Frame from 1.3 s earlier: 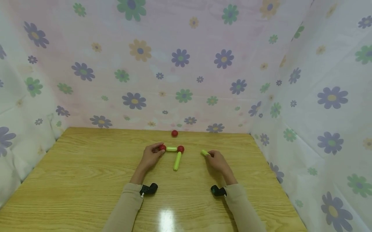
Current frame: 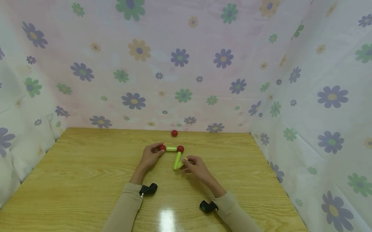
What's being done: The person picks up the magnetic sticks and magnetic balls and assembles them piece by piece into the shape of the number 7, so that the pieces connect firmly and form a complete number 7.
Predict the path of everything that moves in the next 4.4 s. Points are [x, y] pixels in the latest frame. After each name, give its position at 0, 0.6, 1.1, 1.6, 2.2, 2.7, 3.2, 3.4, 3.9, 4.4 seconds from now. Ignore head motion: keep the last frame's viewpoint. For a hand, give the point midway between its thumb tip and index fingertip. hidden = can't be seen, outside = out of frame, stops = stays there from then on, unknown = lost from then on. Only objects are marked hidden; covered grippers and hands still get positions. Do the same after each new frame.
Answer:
short yellow-green magnetic stick: [181, 164] [177, 173] [176, 182] [175, 183] [175, 178] stops
right hand: [184, 162] [177, 171] [177, 181] [177, 182] [176, 179] stops

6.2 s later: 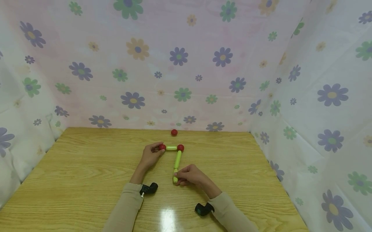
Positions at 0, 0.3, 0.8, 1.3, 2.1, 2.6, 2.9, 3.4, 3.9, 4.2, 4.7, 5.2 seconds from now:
short yellow-green magnetic stick: [176, 177] [175, 176] [175, 176] [174, 176] [175, 175] [179, 174] [183, 172] stops
red magnetic ball: [163, 148] [163, 148] [163, 148] [163, 148] [163, 148] [167, 147] [170, 146] stops
short yellow-green magnetic stick: [171, 148] [171, 148] [171, 148] [171, 148] [171, 148] [175, 147] [179, 147] stops
red magnetic ball: [181, 148] [181, 148] [181, 148] [181, 148] [181, 148] [185, 147] [188, 147] stops
long yellow-green magnetic stick: [178, 160] [178, 160] [178, 160] [178, 160] [178, 160] [182, 158] [186, 158] stops
left hand: [167, 147] [167, 147] [167, 147] [167, 147] [166, 146] [165, 146] [164, 146] [167, 141] [172, 133] [175, 130] [177, 132] [171, 130]
right hand: [177, 177] [177, 177] [176, 177] [176, 177] [177, 176] [181, 174] [184, 173] stops

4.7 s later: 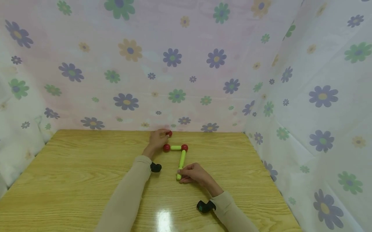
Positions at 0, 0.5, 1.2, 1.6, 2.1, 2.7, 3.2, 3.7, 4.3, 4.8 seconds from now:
short yellow-green magnetic stick: [179, 174] [179, 174] [179, 174] [180, 174] [179, 174] [179, 174] [177, 171] [175, 168] stops
red magnetic ball: [169, 133] [162, 133] [163, 134] [159, 134] [157, 144] [156, 162] [162, 172] [166, 175] stops
left hand: [172, 133] [165, 131] [167, 132] [162, 133] [159, 143] [159, 161] [165, 171] [169, 173] stops
right hand: [181, 175] [181, 175] [181, 175] [181, 175] [181, 175] [181, 174] [179, 171] [177, 168] stops

